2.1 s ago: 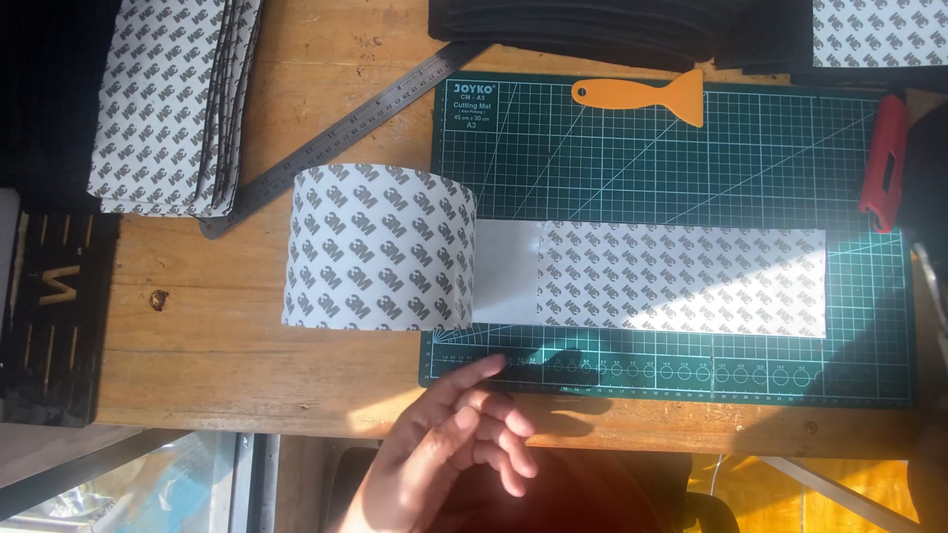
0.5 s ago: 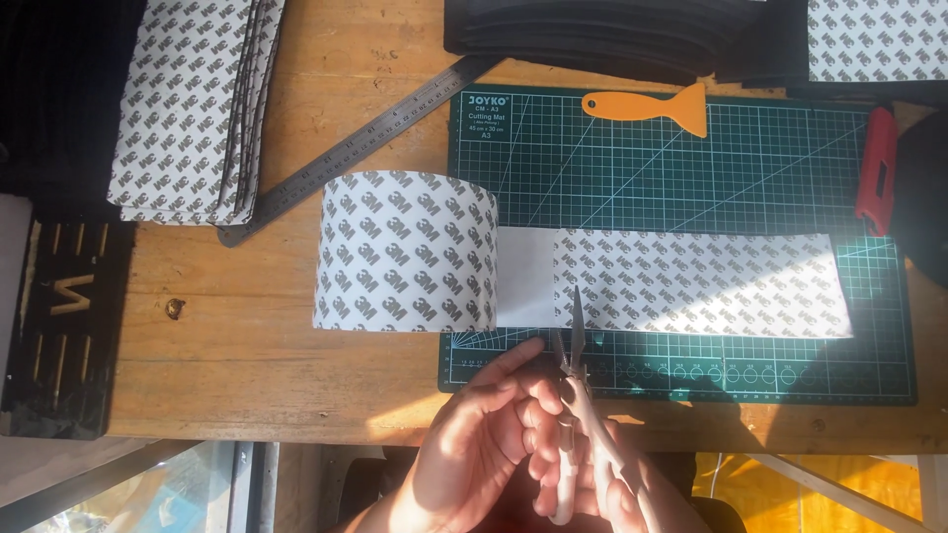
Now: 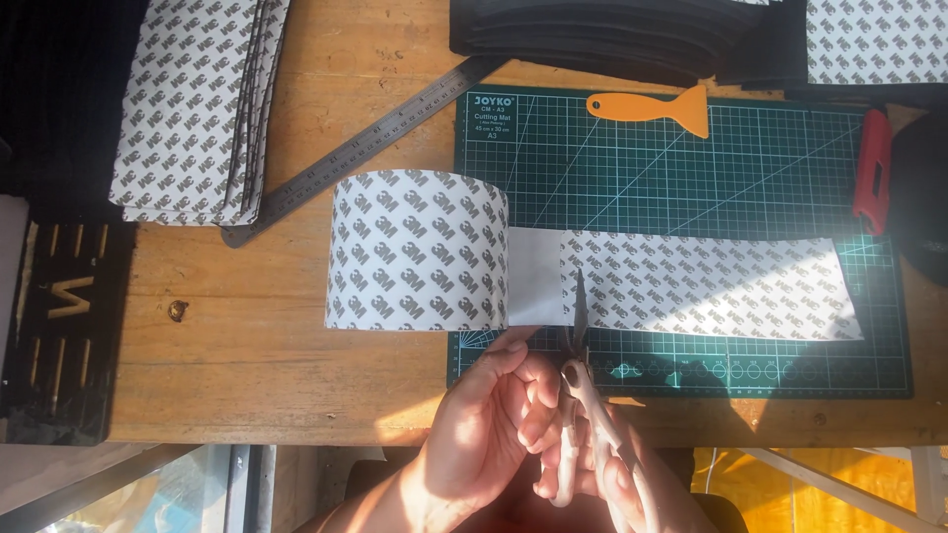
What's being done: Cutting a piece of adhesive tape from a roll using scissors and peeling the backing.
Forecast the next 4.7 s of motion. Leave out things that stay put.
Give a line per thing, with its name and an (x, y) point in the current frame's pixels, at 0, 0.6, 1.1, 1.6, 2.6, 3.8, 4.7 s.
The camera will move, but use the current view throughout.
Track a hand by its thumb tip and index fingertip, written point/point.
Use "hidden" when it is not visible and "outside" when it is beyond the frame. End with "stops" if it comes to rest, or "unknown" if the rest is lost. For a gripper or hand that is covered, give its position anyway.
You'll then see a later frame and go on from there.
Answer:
white-handled scissors: (582, 388) (581, 383) (573, 382) (575, 379) (578, 388) (578, 371) (574, 364)
rectangular piece of 3M tape: (708, 286) (708, 286) (708, 286) (708, 286) (692, 279) (690, 268) (690, 267)
left hand: (521, 347)/(545, 401) (527, 360)/(548, 398) (506, 490)/(535, 414) (581, 156)/(563, 169) (593, 226)/(581, 235) (589, 221)/(577, 228) (589, 220)/(578, 227)
right hand: (618, 452)/(579, 369) (610, 446)/(548, 379) (608, 450)/(568, 359) (620, 418)/(564, 362) (577, 405)/(561, 443) (618, 393)/(558, 375) (597, 437)/(565, 358)

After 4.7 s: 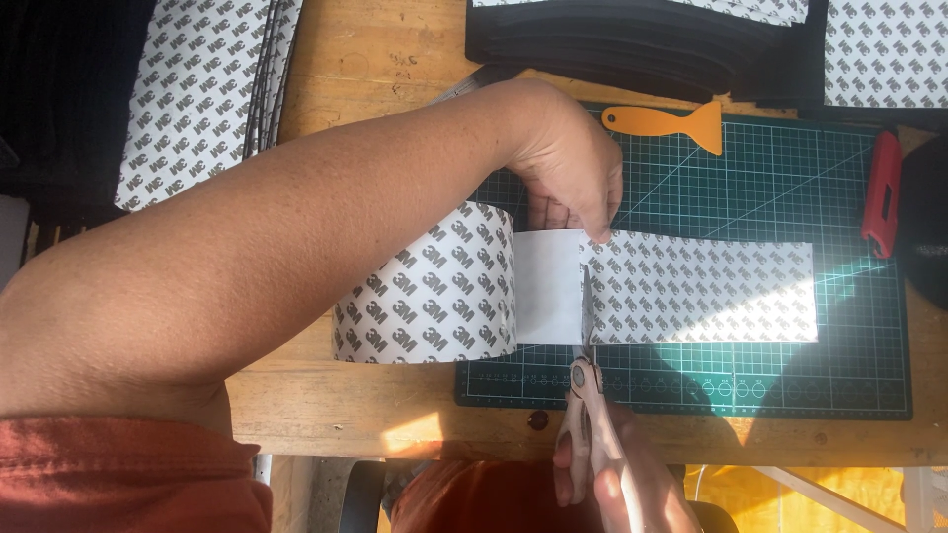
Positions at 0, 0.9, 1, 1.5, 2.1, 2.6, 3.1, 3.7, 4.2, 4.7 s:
white-handled scissors: (587, 391) (588, 390) (588, 390) (591, 390) (592, 391) (592, 391) (594, 390) (602, 387) (605, 387) (608, 406)
right hand: (611, 470)/(576, 382) (610, 462)/(582, 370) (608, 458)/(578, 374) (598, 452)/(573, 397) (609, 451)/(585, 372) (607, 452)/(590, 366) (602, 460)/(592, 367) (623, 452)/(602, 370) (619, 445)/(608, 387) (656, 440)/(597, 392)

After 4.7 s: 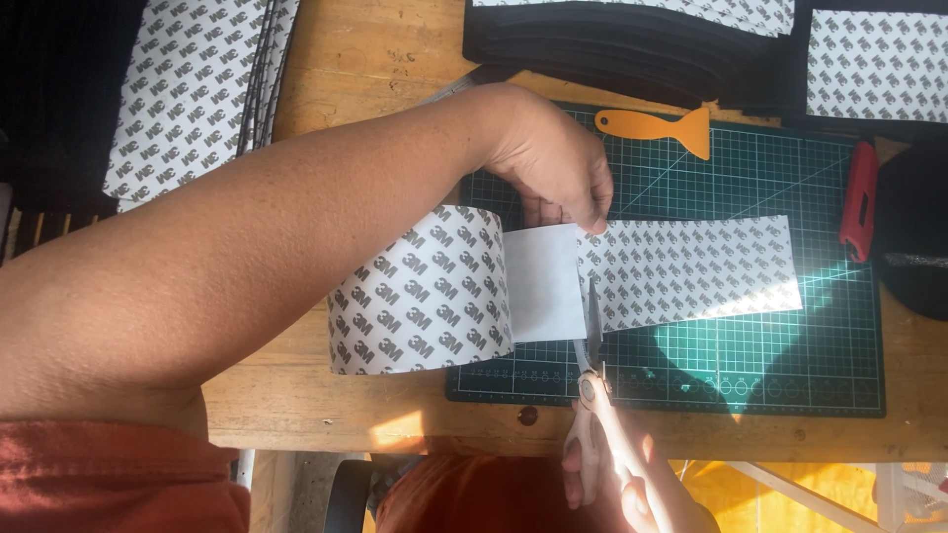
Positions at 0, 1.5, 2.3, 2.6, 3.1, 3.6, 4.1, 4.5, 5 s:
white-handled scissors: (597, 400) (592, 334) (589, 334) (588, 335) (589, 336) (588, 336) (592, 330) (596, 328) (584, 353)
rectangular piece of 3M tape: (692, 271) (688, 259) (688, 257) (688, 257) (689, 257) (689, 258) (695, 255) (696, 245) (707, 240)
left hand: (601, 234)/(591, 241) (602, 233)/(599, 240) (597, 232)/(595, 243) (597, 232)/(595, 244) (596, 232)/(599, 240) (598, 235)/(598, 238) (609, 231)/(599, 236) (614, 222)/(607, 228) (626, 214)/(607, 227)
right hand: (643, 433)/(586, 387) (607, 379)/(573, 309) (599, 377)/(577, 308) (602, 383)/(563, 377) (597, 385)/(567, 379) (600, 384)/(574, 385) (631, 364)/(574, 369) (591, 385)/(589, 348) (587, 401)/(599, 355)

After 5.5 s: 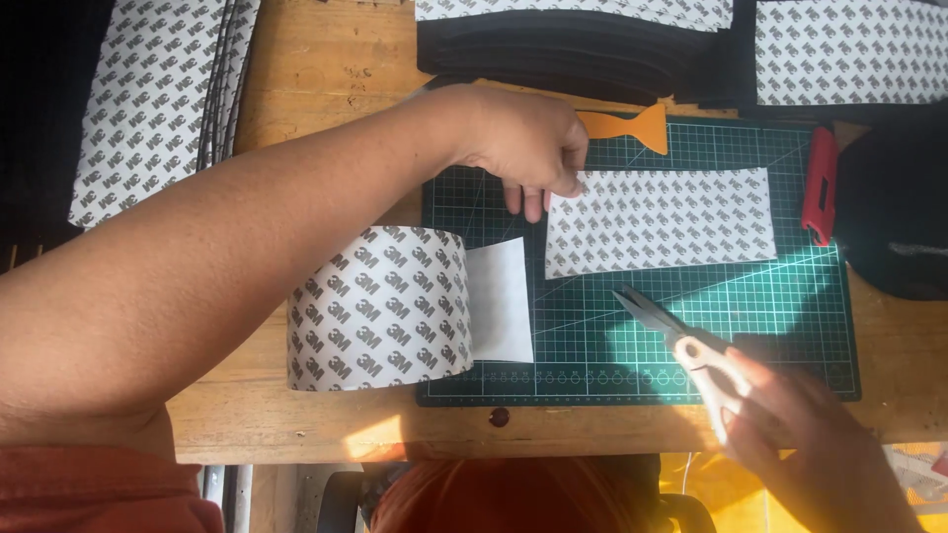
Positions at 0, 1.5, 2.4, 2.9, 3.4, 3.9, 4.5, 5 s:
white-handled scissors: (699, 358) (794, 354) (873, 409) stops
roll of 3M tape: (381, 308) (381, 308) (386, 297) (384, 287) (365, 287) (334, 289) (325, 289) (299, 288)
rectangular piece of 3M tape: (661, 221) (637, 201) stops
left hand: (581, 195)/(562, 198) (436, 407)/(352, 247) (364, 386)/(327, 325) (362, 385)/(327, 322) (339, 368)/(290, 316) (283, 369)/(214, 334) (262, 376)/(185, 348) (268, 354)/(206, 350)
right hand: (731, 435)/(733, 395) (789, 388)/(811, 338) (553, 305)/(547, 304) (541, 303)/(533, 310) (548, 305)/(544, 311) (567, 307)/(562, 317) (637, 306)/(629, 329) (689, 313)/(676, 311)

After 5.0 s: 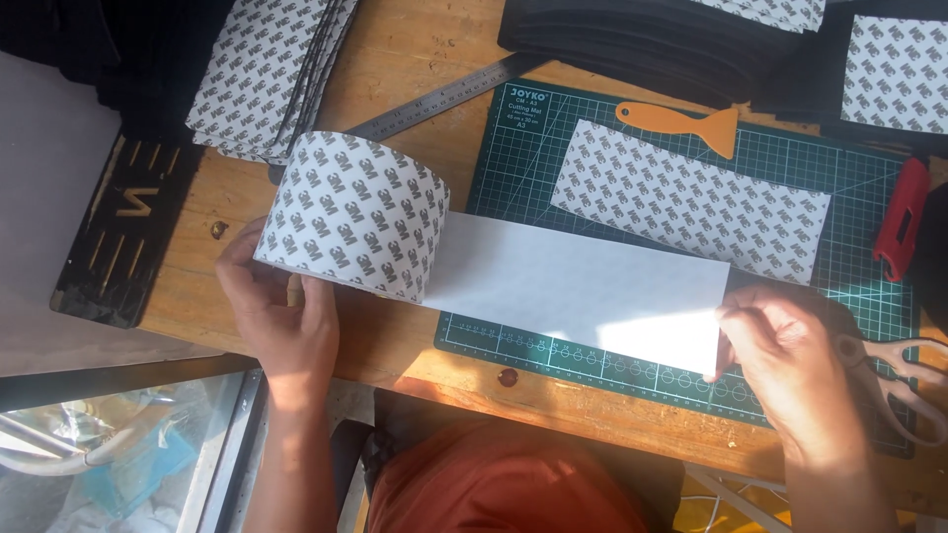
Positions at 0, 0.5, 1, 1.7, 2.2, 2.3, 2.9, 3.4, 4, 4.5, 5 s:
roll of 3M tape: (354, 216) (359, 222) (365, 230) (374, 224) (378, 223) stops
left hand: (316, 254)/(268, 235) (317, 261)/(293, 243) (327, 271)/(299, 243) (341, 263)/(310, 248) (343, 266)/(310, 241) (342, 267)/(311, 243) (344, 267)/(314, 246) (337, 273)/(308, 243) (336, 274)/(310, 243) (336, 273)/(309, 239) (343, 268)/(314, 242)
right hand: (725, 318)/(711, 315) (775, 327)/(761, 346) (805, 346)/(799, 345) (810, 347)/(807, 348) (807, 343)/(805, 347) (813, 341)/(808, 345) (799, 336)/(813, 354) (802, 338)/(810, 357) (820, 340)/(826, 364) (830, 340)/(837, 366) (861, 333)/(864, 352)

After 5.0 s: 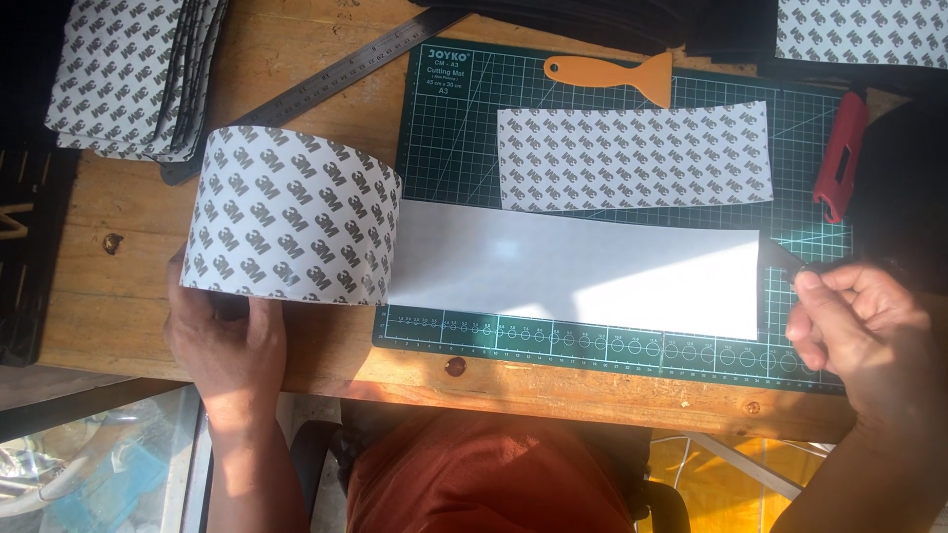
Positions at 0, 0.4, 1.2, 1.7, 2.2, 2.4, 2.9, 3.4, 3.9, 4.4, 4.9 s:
roll of 3M tape: (292, 216) (294, 217) (303, 212) (311, 216) (318, 218) (324, 220) stops
rectangular piece of 3M tape: (634, 157) (634, 157) (634, 157) (633, 153) (656, 126) (675, 118) (693, 115) (704, 130) (712, 101) (672, 125) (692, 130)
left hand: (255, 270)/(215, 245) (257, 269)/(215, 240) (265, 267)/(212, 235) (271, 268)/(219, 233) (279, 270)/(220, 233) (287, 275)/(216, 233) (297, 285)/(211, 232) (509, 367)/(507, 274) (534, 119)/(559, 89) (555, 152)/(569, 127) (566, 156)/(576, 161)
right hand: (803, 275)/(806, 294) (790, 275)/(783, 300) (767, 176)/(810, 161) (751, 145)/(770, 131) (793, 135)/(803, 126) (816, 133)/(827, 124) (840, 131)/(851, 120) (863, 130)/(877, 120) (875, 67)/(888, 53) (647, 189)/(644, 145) (613, 213)/(619, 166)

